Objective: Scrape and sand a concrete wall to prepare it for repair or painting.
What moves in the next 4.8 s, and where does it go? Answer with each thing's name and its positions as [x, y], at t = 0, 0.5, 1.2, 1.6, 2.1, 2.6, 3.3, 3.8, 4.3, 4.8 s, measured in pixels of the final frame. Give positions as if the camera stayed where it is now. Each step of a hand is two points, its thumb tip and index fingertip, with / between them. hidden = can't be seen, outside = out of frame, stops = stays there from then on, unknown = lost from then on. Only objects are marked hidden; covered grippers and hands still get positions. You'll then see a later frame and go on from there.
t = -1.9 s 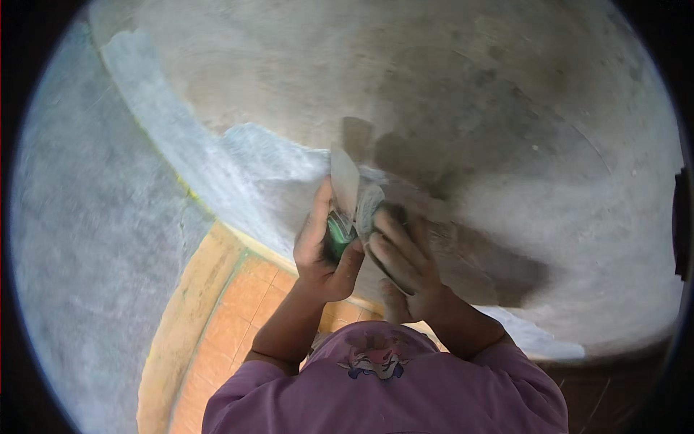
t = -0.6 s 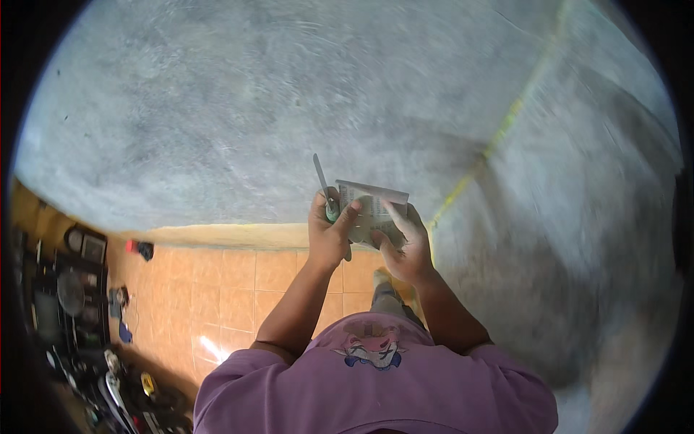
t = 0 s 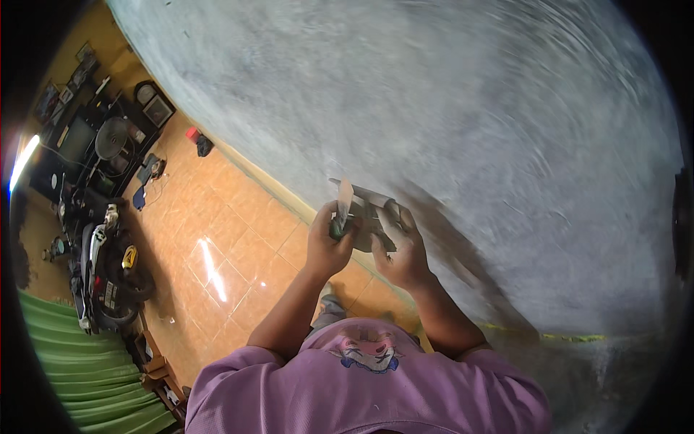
green-handled putty knife: [342, 214] [262, 150] [272, 131] [280, 135] [267, 133] [278, 129] [265, 125] [259, 116] [259, 121] [271, 125]
sheet of sandpaper: [369, 217] [291, 149] [299, 133] [299, 128] [293, 124] [284, 118] [270, 112] [263, 108] [270, 112] [266, 108]
left hand: [353, 223]/[346, 206] [277, 149]/[277, 146] [284, 136]/[286, 126] [286, 134]/[282, 128] [297, 140]/[283, 128] [304, 132]/[292, 117] [294, 139]/[269, 105] [262, 115]/[256, 105] [273, 120]/[257, 104] [267, 118]/[253, 99]
right hand: [376, 236]/[380, 202] [275, 188]/[294, 154] [257, 164]/[264, 138] [269, 150]/[269, 131] [265, 139]/[257, 140] [273, 136]/[265, 140] [260, 128]/[266, 118] [258, 120]/[260, 113] [258, 123]/[256, 116] [270, 127]/[271, 122]

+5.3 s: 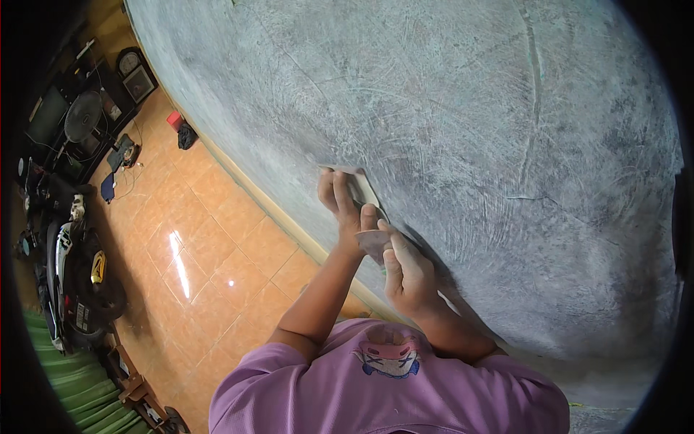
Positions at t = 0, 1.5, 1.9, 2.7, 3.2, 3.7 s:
green-handled putty knife: [381, 252] [322, 178] [305, 174] [315, 179] [308, 187] [279, 159]
sheet of sandpaper: [360, 188] [301, 115] [299, 114] [296, 112] [295, 118] [243, 75]
left hand: [370, 202]/[335, 170] [320, 124]/[279, 95] unknown
right hand: [389, 252]/[386, 225] [319, 183]/[306, 171] [307, 178]/[288, 168] [315, 183]/[298, 171] [311, 184]/[286, 184] [281, 149]/[261, 155]

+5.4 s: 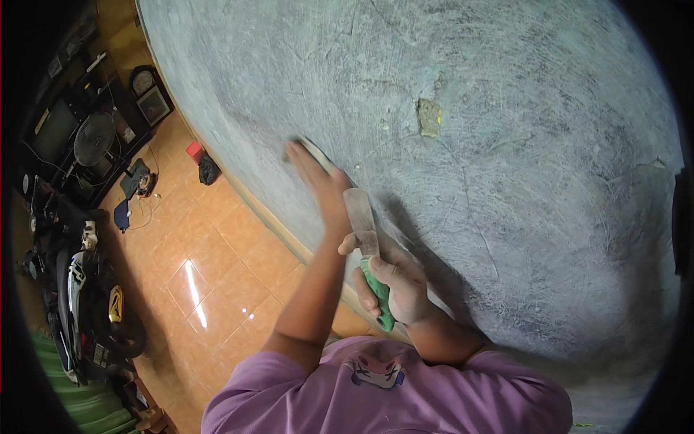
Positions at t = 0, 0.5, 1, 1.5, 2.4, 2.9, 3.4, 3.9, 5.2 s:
green-handled putty knife: [368, 253] [354, 243] [354, 244] [345, 241] [339, 235] [337, 232] [335, 223] [313, 229] [326, 233]
sheet of sandpaper: [316, 157] [327, 174] [270, 135] [286, 137] [329, 179] [313, 167] [264, 123] [262, 116] [274, 124]
left hand: [322, 166]/[286, 149] [332, 176]/[300, 157] [295, 146]/[264, 131] [313, 155]/[277, 137] [325, 174]/[289, 157] [318, 167]/[279, 143] [293, 135]/[255, 117] [290, 127]/[254, 111] [291, 135]/[259, 116]
right hand: [373, 256]/[343, 247] [362, 242]/[336, 232] [358, 245]/[333, 226] [350, 247]/[323, 240] [342, 241]/[317, 228] [339, 236]/[316, 219] [337, 226]/[316, 216] [320, 230]/[300, 225] [331, 234]/[306, 217]

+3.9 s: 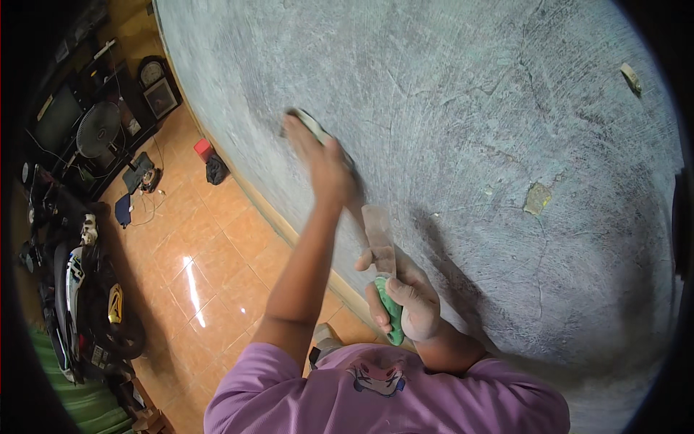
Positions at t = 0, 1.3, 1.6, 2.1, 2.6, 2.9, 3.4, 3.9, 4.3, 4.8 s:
green-handled putty knife: [384, 269] [393, 272] [376, 256] [330, 224] [315, 214] [312, 208] [306, 198] [299, 192] [293, 184] [290, 179]
sheet of sandpaper: [312, 130] [324, 141] [296, 122] [306, 135] [325, 162] [282, 128] [314, 160] [289, 142] [285, 135] [260, 115]
left hand: [346, 148]/[300, 123] [345, 157]/[306, 129] [326, 132]/[284, 111] [331, 148]/[291, 128] [332, 165]/[296, 140] [306, 137]/[275, 126] [318, 159]/[285, 139] [294, 139]/[267, 126] [288, 132]/[262, 118] [279, 123]/[256, 111]
right hand: [395, 273]/[365, 261] [402, 274]/[369, 252] [381, 259]/[351, 245] [332, 231]/[313, 207] [316, 218]/[298, 207] [314, 213]/[295, 203] [307, 201]/[292, 188] [301, 194]/[287, 186] [296, 180]/[283, 179] [290, 177]/[278, 176]

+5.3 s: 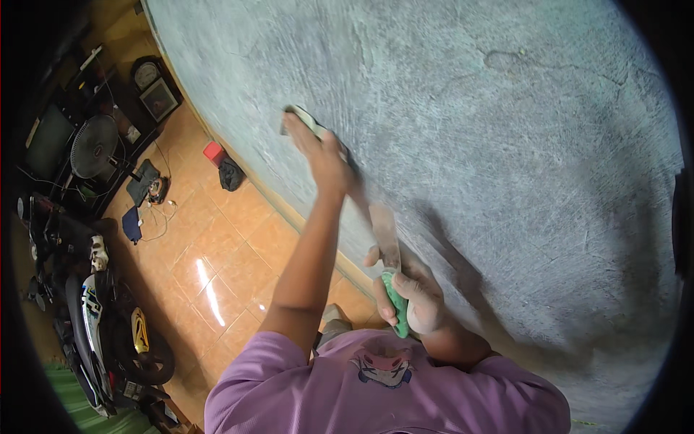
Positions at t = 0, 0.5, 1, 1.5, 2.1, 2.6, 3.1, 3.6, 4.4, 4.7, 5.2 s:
green-handled putty knife: [390, 266] [366, 255] [348, 247] [353, 254] [385, 258] [529, 326] [568, 369] [579, 382] [579, 418] outside outside
sheet of sandpaper: [310, 125] [350, 146] [342, 138] [304, 105] [342, 70] [480, 45] [646, 224] [606, 299] hidden hidden hidden
left hand: [340, 137]/[299, 117] [358, 148]/[314, 121] [363, 144]/[312, 112] [335, 113]/[289, 95] [383, 87]/[319, 50] [541, 133]/[477, 17] [622, 257]/[671, 188] [581, 319]/[626, 293] unknown
right hand: [397, 269]/[370, 248] [372, 258]/[346, 248] [355, 253]/[331, 241] [357, 258]/[332, 243] [394, 272]/[361, 238] [531, 361]/[507, 277] [567, 395]/[562, 336] [577, 400]/[587, 347] [573, 432]/[579, 402] outside/[576, 428] outside

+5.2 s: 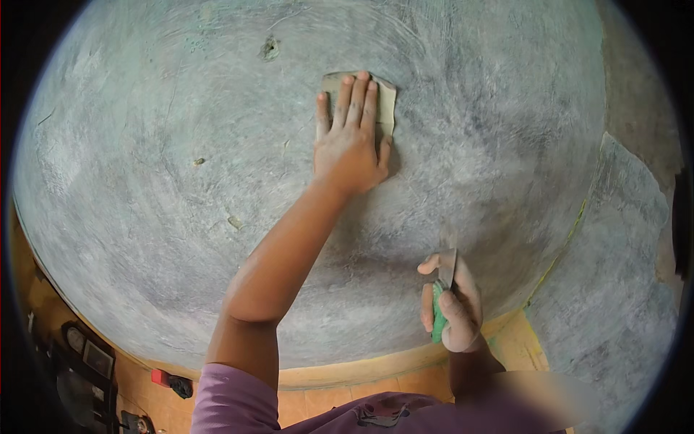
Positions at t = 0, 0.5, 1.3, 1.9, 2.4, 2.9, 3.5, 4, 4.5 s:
green-handled putty knife: [445, 282] [486, 245] [511, 227] [538, 224] [545, 234] [548, 230] [553, 227] [536, 151] [542, 151]
sheet of sandpaper: [361, 111] [405, 100] [457, 89] [495, 123] [497, 138] [499, 152] [493, 160] [512, 145] [512, 139]
left hand: [385, 144]/[370, 91] [432, 133]/[418, 80] [475, 122]/[470, 74] [506, 150]/[505, 109] unknown
right hand: [448, 291]/[427, 267] [494, 251]/[470, 235] [520, 230]/[497, 221] [546, 227]/[527, 215] [551, 237]/[532, 227] [554, 232]/[535, 222] [560, 225]/[542, 217] [541, 148]/[530, 140] [554, 152]/[540, 132]

